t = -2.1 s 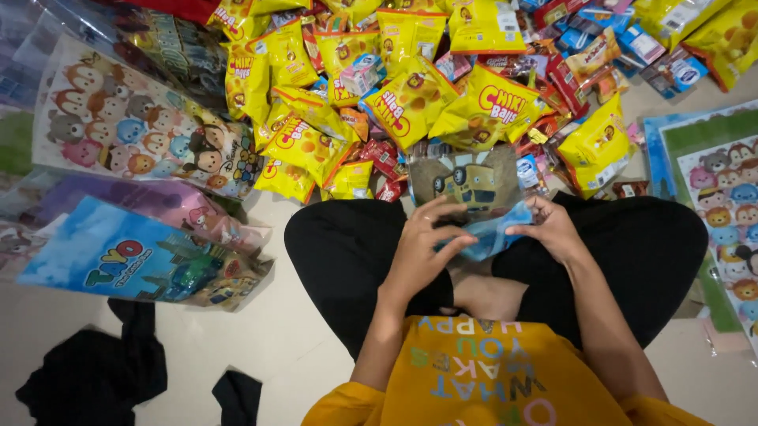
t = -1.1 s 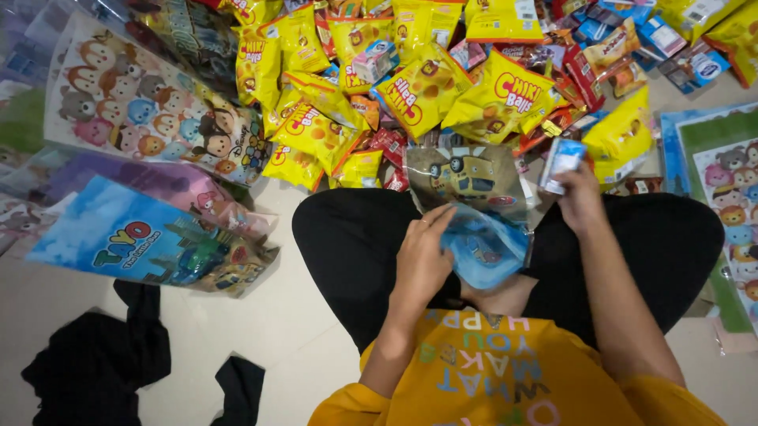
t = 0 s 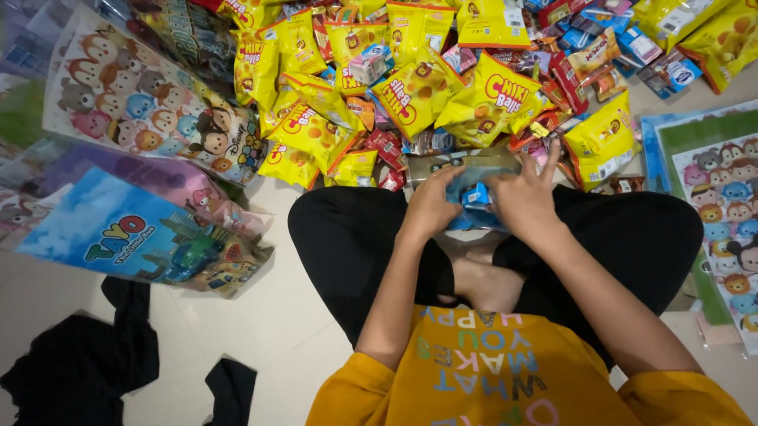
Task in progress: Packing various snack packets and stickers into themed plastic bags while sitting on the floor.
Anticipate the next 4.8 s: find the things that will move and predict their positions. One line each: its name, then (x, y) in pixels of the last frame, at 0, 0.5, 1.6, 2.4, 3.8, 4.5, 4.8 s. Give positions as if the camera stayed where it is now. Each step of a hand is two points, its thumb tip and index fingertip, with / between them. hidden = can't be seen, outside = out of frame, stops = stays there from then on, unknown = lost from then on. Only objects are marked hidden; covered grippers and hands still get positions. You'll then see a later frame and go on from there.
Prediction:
blue Tayo plastic bag: (468, 192) (472, 203) (428, 203) (428, 159) (418, 165) (398, 118) (371, 113)
small blue milk carton: (476, 196) (473, 213) hidden hidden hidden hidden hidden
orange wafer packet: hidden hidden (470, 175) (489, 106) (461, 123) hidden hidden
left hand: (456, 209)/(464, 167) (448, 209)/(458, 162) (416, 214)/(426, 165) (404, 136)/(426, 71) (368, 153)/(399, 72) (327, 148)/(349, 62) (292, 168)/(295, 71)
right hand: (493, 204)/(490, 186) (509, 165)/(500, 156) (472, 180)/(477, 181) (497, 130)/(519, 105) (446, 142)/(450, 99) (484, 101)/(436, 63) (466, 76)/(397, 41)

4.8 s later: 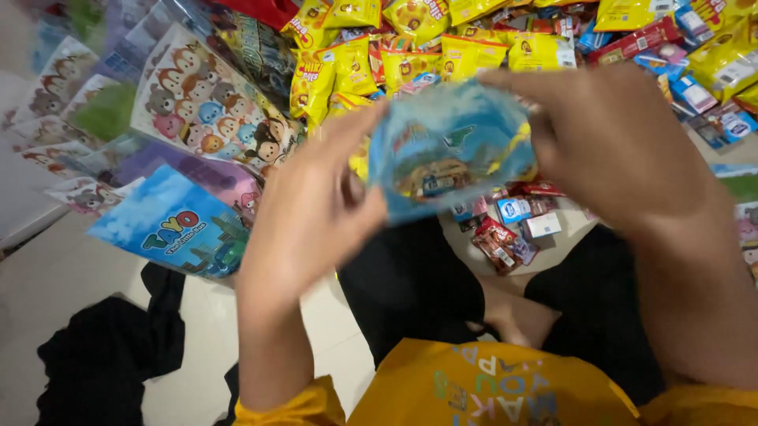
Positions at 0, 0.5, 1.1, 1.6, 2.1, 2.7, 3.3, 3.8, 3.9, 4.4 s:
blue Tayo plastic bag: (450, 151) (471, 276) (475, 246) (442, 144) (446, 154) (438, 161) (435, 162) (441, 151) stops
small red-brown snack packet: (494, 251) (494, 251) (494, 251) (494, 251) (486, 241) (555, 189) (526, 126) hidden hidden hidden
red and lilac snack packet: (512, 241) (512, 241) (512, 241) (512, 241) (512, 241) (512, 241) (512, 241) (492, 232) (490, 232) (549, 208)
left hand: (374, 195)/(393, 111) (412, 327)/(430, 259) (404, 283)/(433, 212) (363, 166)/(382, 88) (385, 159)/(401, 82) (389, 145)/(396, 72) (385, 145)/(389, 70) (386, 141)/(399, 71) (388, 142)/(400, 71) (386, 155)/(400, 79)
right hand: (542, 126)/(478, 88) (561, 299)/(509, 238) (553, 242)/(511, 176) (530, 94)/(487, 37) (499, 242)/(495, 230) (562, 207)/(568, 182) (529, 81)/(529, 62) (501, 250)/(499, 230) (504, 252)/(500, 227) (544, 216)/(552, 220)

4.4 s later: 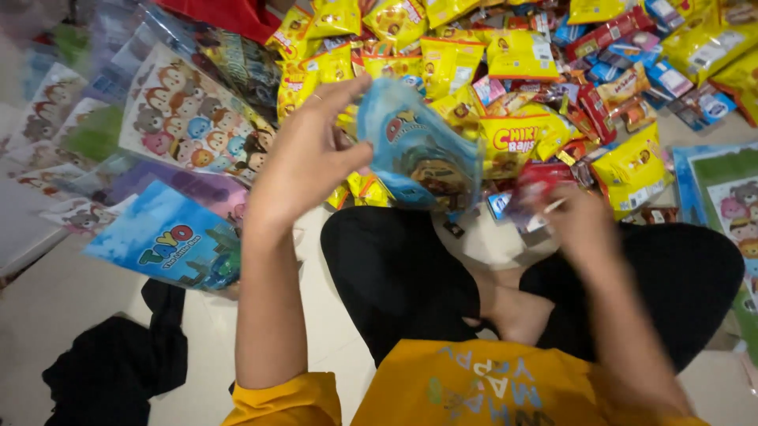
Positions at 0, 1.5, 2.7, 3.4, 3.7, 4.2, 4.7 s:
blue Tayo plastic bag: (418, 148) (445, 150) (433, 155) (430, 158) (425, 176) stops
small pink and dark wrapped candies: hidden hidden hidden (539, 172) (517, 63) (433, 49) (432, 126)
left hand: (363, 151)/(372, 77) (391, 136)/(401, 68) (376, 152)/(393, 78) (381, 149)/(394, 80) (383, 155)/(393, 85) (374, 155)/(379, 85) (373, 157)/(379, 86)
right hand: (530, 203)/(538, 207) (557, 205)/(566, 191) (496, 191)/(498, 196) (532, 154)/(520, 148) (514, 47)/(492, 17) (438, 43)/(417, 35) (474, 42)/(423, 41)

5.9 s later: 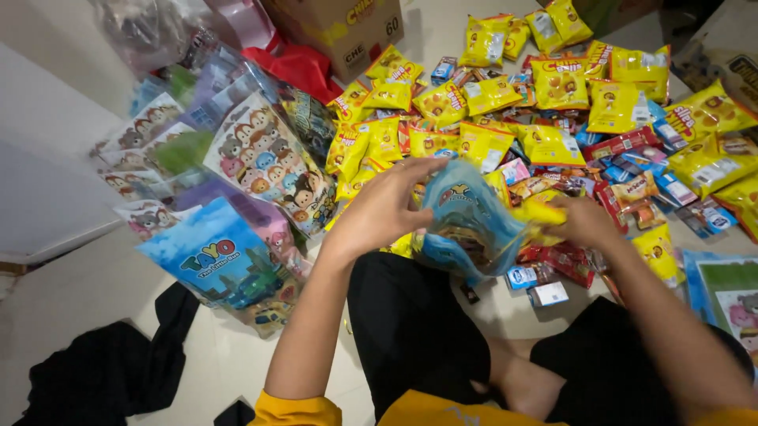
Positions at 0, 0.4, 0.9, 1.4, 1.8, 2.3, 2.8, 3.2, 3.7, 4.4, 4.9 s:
blue Tayo plastic bag: (465, 225) (467, 227) (462, 230) (462, 237) (457, 221) (467, 212) (347, 163) (259, 217) (260, 235) stops
yellow Chiki Balls packet: (539, 218) (621, 109) (499, 205) (474, 197) (468, 231) hidden hidden hidden hidden hidden hidden
Disney Tsum Tsum plastic bag: (740, 319) (740, 319) (740, 319) (740, 319) (740, 319) (740, 319) (740, 319) (740, 319) (740, 319) (740, 319) outside
left hand: (427, 215)/(448, 161) (430, 215)/(451, 159) (417, 222)/(447, 171) (412, 219)/(441, 167) (416, 210)/(439, 160) (426, 236)/(425, 225) (292, 204)/(295, 227) (254, 237)/(262, 262) (296, 315)/(287, 309) (419, 304)/(397, 273) (509, 345)/(512, 339)
right hand: (541, 230)/(550, 201) (626, 139)/(637, 146) (518, 219)/(516, 175) (492, 207)/(482, 153) (513, 266)/(472, 210) (517, 204)/(519, 190) (606, 203)/(605, 200) (597, 248)/(598, 233) (584, 252)/(583, 241) outside (738, 357)/(743, 367)

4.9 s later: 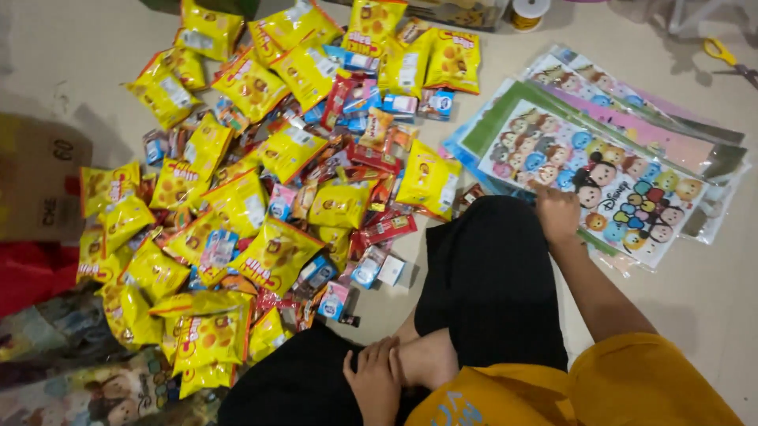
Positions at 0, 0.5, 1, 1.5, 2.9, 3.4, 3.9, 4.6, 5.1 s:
Disney Tsum Tsum plastic bag: (592, 183) (565, 177) (294, 296) (327, 270) (334, 249) (334, 252) (325, 257) (290, 271) (296, 267)
left hand: (395, 350)/(395, 340) (393, 348)/(395, 341) (277, 359)/(277, 338) (324, 335)/(325, 343) (333, 315)/(334, 316) (345, 315)/(331, 310) (334, 318)/(328, 321) (290, 336)/(301, 330) (292, 357)/(285, 351)
right hand: (531, 189)/(539, 192) (532, 175)/(527, 176) (371, 310)/(357, 303) (392, 287)/(369, 274) (392, 268)/(388, 252) (381, 272)/(388, 262) (383, 286)/(385, 277) (360, 292)/(357, 279) (370, 287)/(366, 274)

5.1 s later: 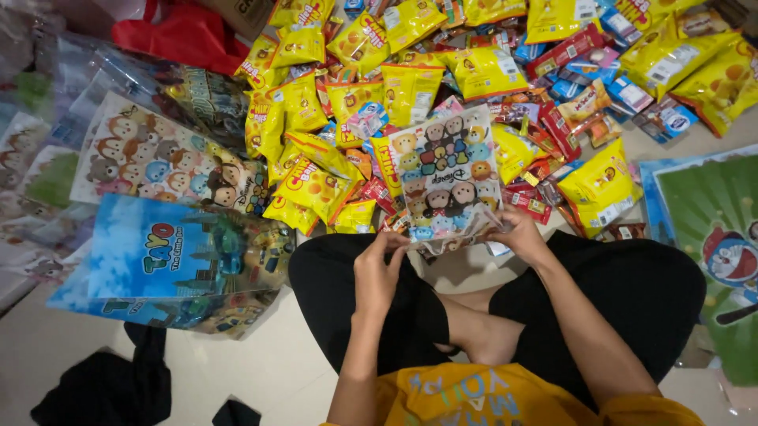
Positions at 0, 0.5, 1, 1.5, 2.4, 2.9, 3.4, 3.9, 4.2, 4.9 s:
Disney Tsum Tsum plastic bag: (448, 178) (443, 179) (444, 177) (446, 181) (440, 181) (435, 173) (436, 169) stops
small blue milk carton: hidden hidden hidden hidden hidden (573, 170) (528, 188) (443, 213) stops
yellow Chiki Balls packet: (599, 188) (599, 188) (599, 188) (599, 188) (602, 184) (629, 181) stops
left hand: (405, 248)/(406, 239) (407, 253)/(407, 243) (435, 246)/(426, 231) (421, 248)/(435, 246) (414, 249)/(427, 211) (423, 232)/(423, 193) (419, 231)/(432, 191) (425, 235)/(430, 194) (415, 233)/(424, 191) (420, 226)/(428, 189)
right hand: (480, 240)/(485, 228) (478, 237)/(484, 231) (476, 237)/(483, 230) (476, 239)/(482, 229) (530, 208)/(548, 179) (554, 176)/(592, 151) (525, 195)/(512, 162) (461, 226)/(446, 195) (460, 232)/(444, 198) (513, 218)/(521, 194)

